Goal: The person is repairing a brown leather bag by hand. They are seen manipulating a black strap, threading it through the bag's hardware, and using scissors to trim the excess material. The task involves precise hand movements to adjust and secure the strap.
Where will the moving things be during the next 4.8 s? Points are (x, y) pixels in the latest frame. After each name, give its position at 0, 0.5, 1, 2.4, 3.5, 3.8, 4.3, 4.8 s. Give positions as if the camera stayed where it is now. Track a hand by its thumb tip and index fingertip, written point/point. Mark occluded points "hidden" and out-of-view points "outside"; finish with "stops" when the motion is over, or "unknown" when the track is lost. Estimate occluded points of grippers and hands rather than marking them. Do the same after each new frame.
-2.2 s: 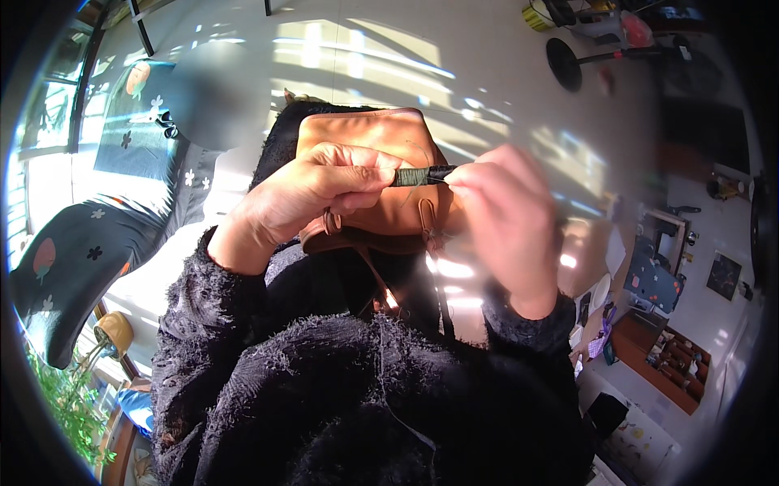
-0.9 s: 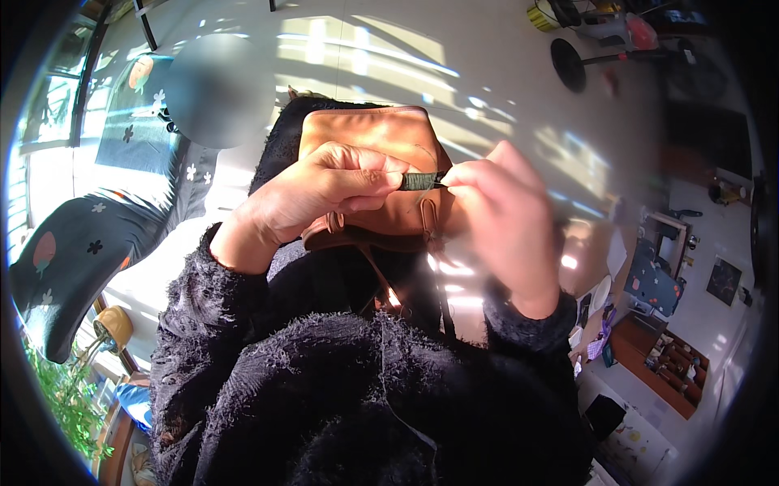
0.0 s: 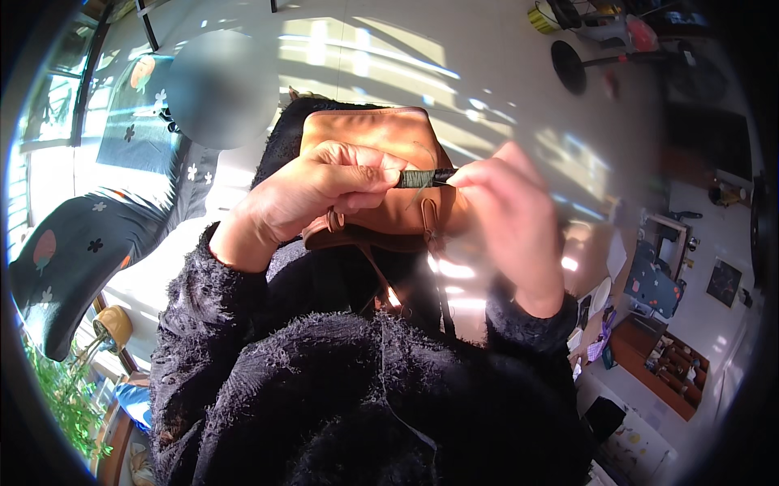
left hand: (393, 163)/(403, 181) (393, 162)/(402, 181) (389, 165)/(402, 180) (393, 173)/(401, 188) (381, 166)/(393, 181) (379, 160)/(392, 180) (386, 168)/(392, 187) (379, 174)/(390, 186)
right hand: (469, 184)/(464, 181) (466, 186)/(461, 182) (465, 191)/(459, 185) (458, 189)/(458, 185) (456, 182)/(471, 181) (456, 180)/(468, 185) (447, 176)/(460, 185) (453, 177)/(465, 180)

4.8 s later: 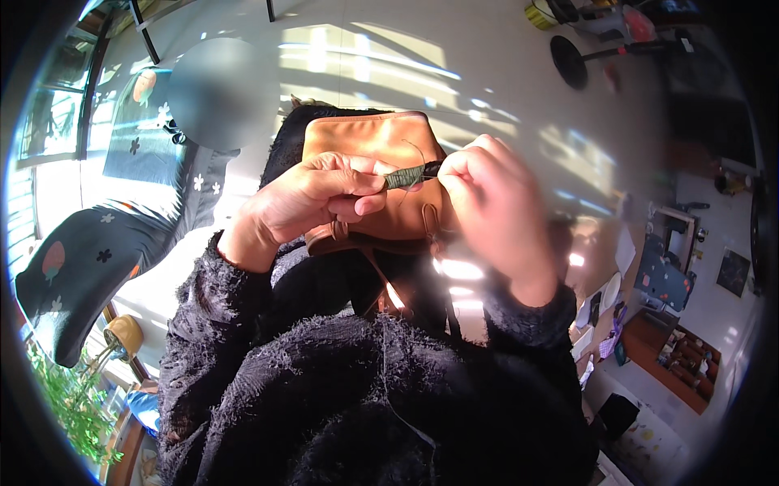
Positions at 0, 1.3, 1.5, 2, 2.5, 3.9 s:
brown leather bag with black-wrapped strap: (376, 173) (374, 165) (376, 166) (378, 168) (383, 162) (366, 140)
left hand: (376, 178)/(388, 189) (372, 167)/(381, 184) (376, 165)/(379, 181) (384, 159)/(394, 178) (381, 159)/(400, 185) (384, 361)/(426, 365)
right hand: (450, 177)/(461, 180) (431, 170)/(432, 173) (427, 174)/(434, 173) (434, 170)/(442, 166) (452, 162)/(454, 162) (479, 413)/(482, 413)

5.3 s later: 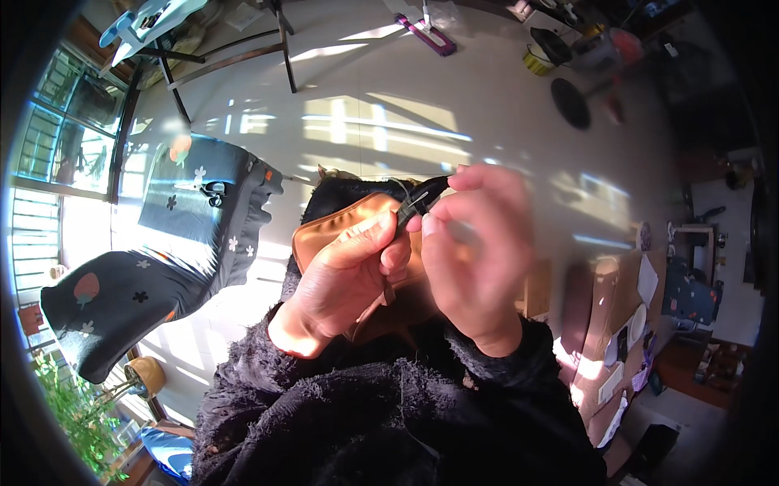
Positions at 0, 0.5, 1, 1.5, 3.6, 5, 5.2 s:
brown leather bag with black-wrapped strap: (359, 237) (365, 232) (370, 232) (370, 232) (373, 233) (377, 234) (380, 235)
left hand: (379, 214)/(408, 223) (391, 217)/(426, 214) (391, 221)/(425, 218) (387, 220)/(421, 217) (388, 225)/(417, 228) (390, 223)/(419, 221) (391, 223)/(420, 218)
right hand: (438, 219)/(444, 221) (445, 217)/(453, 218) (444, 210)/(454, 209) (437, 214)/(447, 218) (432, 214)/(440, 216) (483, 212)/(477, 206) (444, 218)/(440, 211)

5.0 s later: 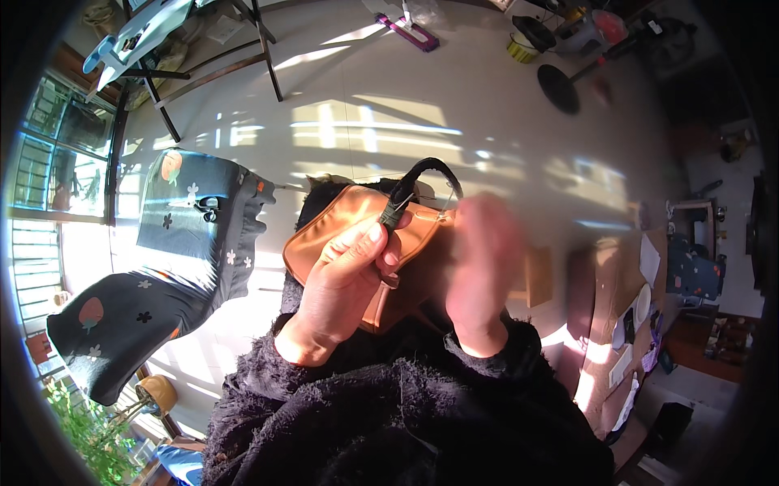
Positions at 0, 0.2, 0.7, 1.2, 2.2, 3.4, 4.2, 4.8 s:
sewing needle with dark green thread: (403, 203) (404, 204) (413, 206) (406, 205) (450, 414) (397, 222) (402, 222) (404, 224)
left hand: (373, 227)/(404, 222) (375, 227)/(405, 219) (378, 229)/(411, 220) (374, 230)/(403, 220) (393, 409)/(428, 374) (370, 245)/(390, 215) (376, 248)/(389, 217) (379, 248)/(392, 221)
right hand: (468, 208)/(461, 203) (429, 218)/(424, 210) (438, 198)/(434, 192) (421, 218)/(428, 216) (461, 350)/(511, 397) (419, 233)/(434, 237) stops

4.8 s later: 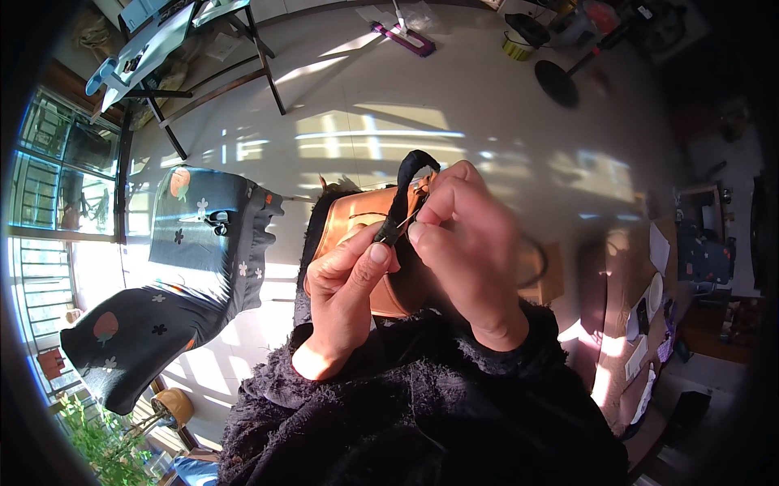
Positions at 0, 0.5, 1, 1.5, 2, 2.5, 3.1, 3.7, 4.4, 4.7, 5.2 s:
sewing needle with dark green thread: (403, 224) (404, 222) (402, 225) (401, 225) (402, 226) (402, 226) (402, 229) (401, 228) (413, 226) (415, 224) (410, 243)
right hand: (419, 230)/(430, 233) (420, 228)/(432, 230) (418, 230)/(430, 233) (417, 228)/(425, 231) (417, 228)/(428, 230) (419, 228)/(430, 231) (418, 227)/(430, 233) (414, 224)/(423, 224) (430, 211)/(437, 218) (432, 208)/(434, 205) (444, 218)/(434, 213)

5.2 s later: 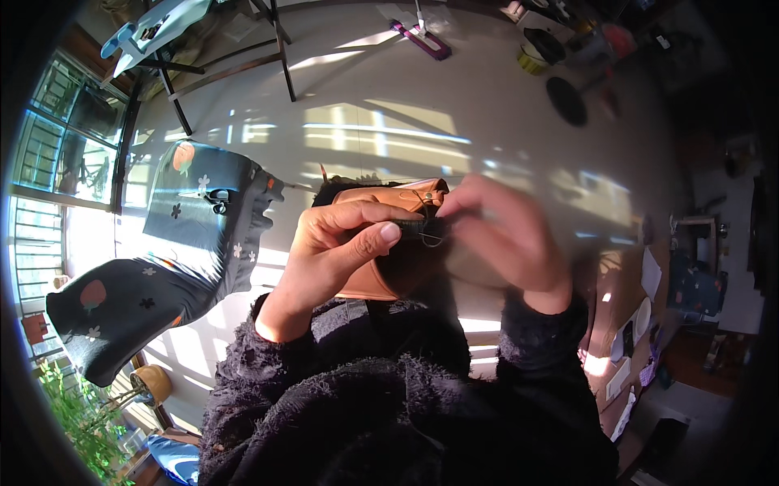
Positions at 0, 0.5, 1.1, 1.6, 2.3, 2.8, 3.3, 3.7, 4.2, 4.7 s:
brown leather bag with black-wrapped strap: (383, 239) (387, 247) (369, 248) (370, 250) (384, 253) (382, 253) (379, 249) (378, 249) (386, 249) (377, 249)
sewing needle with dark green thread: (422, 234) (444, 218) (422, 230) (418, 227) (354, 218) (403, 206) hidden hidden hidden hidden
left hand: (398, 229)/(410, 218) (382, 192)/(369, 186) (409, 220)/(415, 235) (408, 221)/(415, 235) (342, 205)/(352, 215) (403, 213)/(400, 219) (432, 225)/(435, 210) (419, 215)/(419, 212) (387, 195)/(384, 195) (448, 235)/(454, 212)
right hand: (458, 214)/(449, 207) (467, 220)/(452, 212) (462, 244)/(447, 227) (450, 246)/(450, 238) (481, 226)/(470, 224) (495, 213)/(479, 214) (493, 211)/(475, 215) (486, 211)/(471, 217) (483, 211)/(469, 218) (467, 213)/(456, 218)

